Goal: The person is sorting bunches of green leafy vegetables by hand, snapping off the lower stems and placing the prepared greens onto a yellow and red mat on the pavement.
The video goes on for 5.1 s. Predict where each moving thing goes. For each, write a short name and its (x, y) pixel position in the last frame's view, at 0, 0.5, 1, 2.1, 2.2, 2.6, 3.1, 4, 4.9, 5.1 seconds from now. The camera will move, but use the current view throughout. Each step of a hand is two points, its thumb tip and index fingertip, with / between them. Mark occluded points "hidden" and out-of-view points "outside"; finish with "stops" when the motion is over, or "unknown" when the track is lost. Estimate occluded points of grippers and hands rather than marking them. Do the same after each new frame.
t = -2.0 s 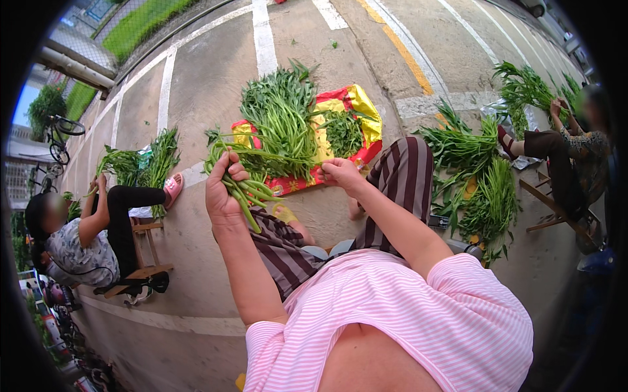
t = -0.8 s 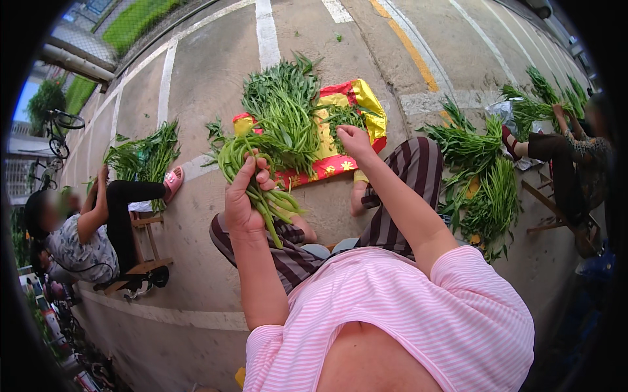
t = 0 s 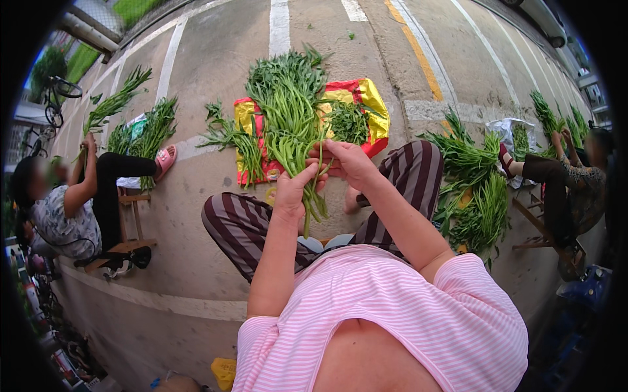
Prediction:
small bunch of water spinach stems: hidden hidden hidden hidden hidden hidden (346, 148) (360, 117) (334, 146) (331, 145)
left hand: (313, 165)/(314, 161) (318, 164)/(317, 161) (321, 171)/(318, 167) (326, 171)/(320, 166) (330, 173)/(323, 169) (315, 165)/(315, 163) (312, 171)/(308, 165) (302, 158)/(300, 153) (324, 155)/(314, 150) (325, 156)/(318, 152)
right hand: (328, 141)/(316, 147) (321, 149)/(311, 155) (332, 137)/(320, 144) (314, 153)/(316, 164) (313, 156)/(317, 165) (329, 153)/(330, 155) (342, 148)/(343, 151) (370, 121)/(368, 125) (330, 151)/(334, 153) (328, 150)/(330, 153)

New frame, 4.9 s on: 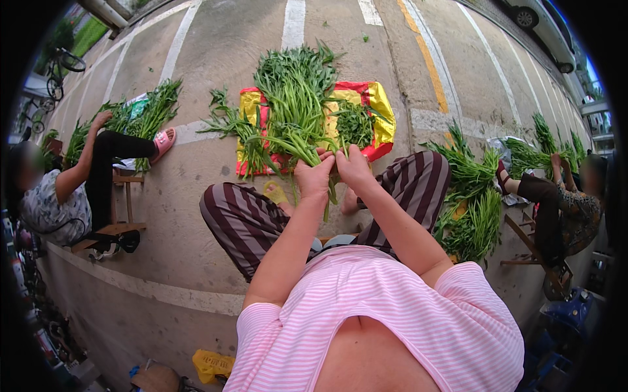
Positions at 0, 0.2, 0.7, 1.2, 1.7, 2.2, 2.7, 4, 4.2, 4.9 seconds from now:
bunch of water spinach: (304, 152) (305, 152) (281, 161) (283, 158) (244, 139) (203, 105) (203, 114) (214, 106) (216, 107) (216, 119)
small bunch of water spinach stems: (342, 147) (340, 146) (373, 121) (386, 116) (365, 85) (324, 55) (318, 179) (318, 185) (315, 189) (306, 185)
left hand: (333, 156)/(323, 149) (334, 156)/(326, 151) (308, 160)/(302, 155) (308, 158)/(304, 154) (247, 118)/(250, 117) (201, 92)/(206, 91) (206, 104)/(210, 104) (204, 112)/(217, 107) (203, 113)/(216, 108) (218, 106)/(225, 104)
right hand: (338, 152)/(342, 154) (337, 150)/(338, 154) (381, 125)/(382, 130) (405, 119)/(399, 124) (382, 83)/(376, 91) (340, 60)/(332, 64) (312, 193)/(316, 198) (303, 201)/(308, 206) (298, 209)/(307, 211) (304, 200)/(305, 203)

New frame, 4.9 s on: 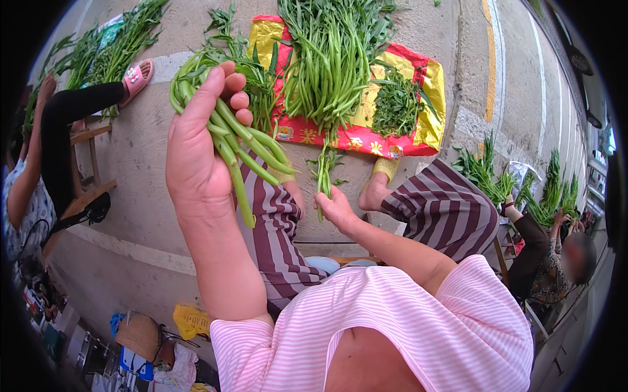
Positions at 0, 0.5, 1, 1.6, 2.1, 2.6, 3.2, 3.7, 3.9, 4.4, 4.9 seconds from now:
bunch of water spinach: (208, 103) (286, 61) (336, 40) (338, 21) (333, 36) (335, 25) (389, 42) (392, 42) (393, 41) (404, 50) (425, 63)
small bunch of water spinach stems: (324, 174) (421, 134) (459, 55) (421, 84) (424, 83) (450, 79) (481, 88) (488, 89) (492, 91) (537, 94) (522, 90)
left hand: (214, 75)/(228, 67) (336, 55)/(331, 51) (386, 44)/(378, 39) (390, 40)/(376, 29) (373, 33)/(354, 19) (375, 33)/(364, 25) (412, 82)/(402, 76) (411, 74)/(406, 68) (408, 60)/(404, 56) (430, 58)/(419, 57) (442, 63)/(442, 63)
right hand: (318, 196)/(318, 197) (416, 158)/(426, 159) (474, 90)/(461, 106) (418, 101)/(431, 108) (421, 104)/(432, 108) (451, 97)/(457, 106) (481, 98)/(479, 103) (488, 99)/(482, 103) (493, 100)/(483, 104) (539, 110)/(525, 111) (520, 95)/(509, 100)

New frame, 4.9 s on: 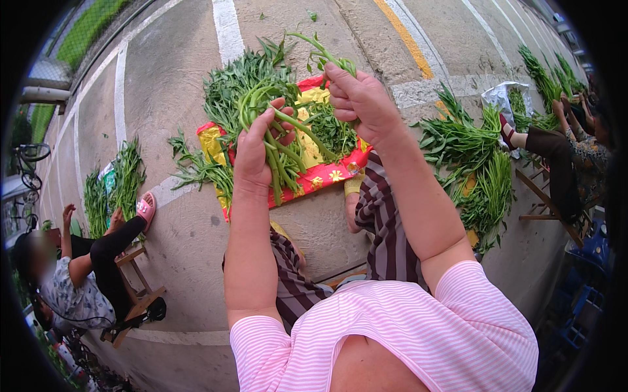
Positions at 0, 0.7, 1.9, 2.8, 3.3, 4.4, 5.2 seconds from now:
bunch of water spinach: (263, 118) (237, 127) (212, 131) (203, 129) (228, 128) (222, 139) (246, 129)
small bunch of water spinach stems: (332, 62) (316, 83) (262, 87) (280, 95) (290, 92) (300, 63) (296, 78)
left hand: (269, 109)/(280, 102) (246, 114)/(256, 114) (242, 115)/(232, 109) (232, 113)/(229, 111) (245, 121)/(246, 119) (242, 118)/(239, 116) (254, 114)/(266, 105)
right hand: (331, 68)/(330, 81) (315, 89)/(317, 99) (289, 90)/(279, 106) (279, 102)/(284, 114) (280, 103)/(283, 109) (318, 67)/(308, 77) (292, 85)/(302, 97)

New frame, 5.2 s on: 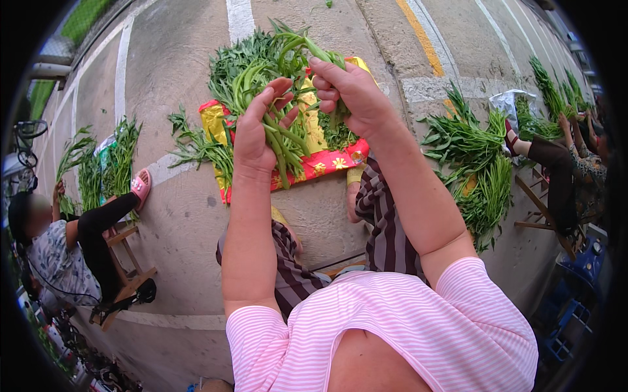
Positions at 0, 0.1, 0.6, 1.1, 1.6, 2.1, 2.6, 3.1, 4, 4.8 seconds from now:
bunch of water spinach: (257, 103) (258, 101) (268, 99) (282, 97) (255, 104) (258, 103) (274, 96) (271, 98) (264, 102) (239, 101)
small bunch of water spinach stems: (319, 54) (315, 58) (321, 72) (315, 78) (360, 43) (363, 28) (336, 32) (312, 53) (332, 47) (328, 52)
left hand: (268, 89)/(281, 80) (271, 92)/(283, 84) (301, 97)/(300, 89) (316, 117)/(315, 107) (291, 106)/(289, 101) (289, 99)/(287, 99) (312, 100)/(313, 97) (308, 94)/(300, 85) (295, 99)/(293, 97) (267, 94)/(267, 92)
right hand: (314, 61)/(323, 74) (308, 67)/(314, 78) (308, 79)/(301, 88) (304, 84)/(297, 86) (365, 49)/(361, 51) (385, 35)/(388, 45) (362, 43)/(352, 47) (328, 59)/(327, 66) (340, 53)/(348, 62) (331, 61)/(340, 72)

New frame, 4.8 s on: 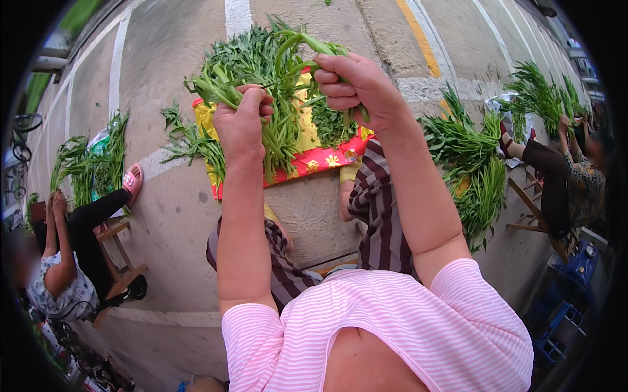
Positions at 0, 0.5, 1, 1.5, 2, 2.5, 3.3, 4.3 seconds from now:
bunch of water spinach: (231, 96) (261, 88) (292, 89) (294, 86) (300, 85) (296, 86) (252, 90) (242, 88)
small bunch of water spinach stems: (322, 48) (382, 26) (391, 31) (372, 32) (332, 46) (323, 63) (344, 39) (296, 81)
left hand: (259, 89)/(259, 88) (295, 86)/(299, 85) (322, 98)/(324, 93) (330, 99)/(322, 93) (332, 110)/(317, 103) (337, 113)/(318, 95) (279, 77)/(287, 84) (233, 78)/(246, 74)
right hand: (324, 57)/(334, 68) (386, 34)/(388, 42) (386, 35)/(392, 46) (364, 38)/(371, 50) (314, 62)/(327, 58) (308, 77)/(316, 67) (344, 48)/(341, 54) (273, 118)/(296, 85)

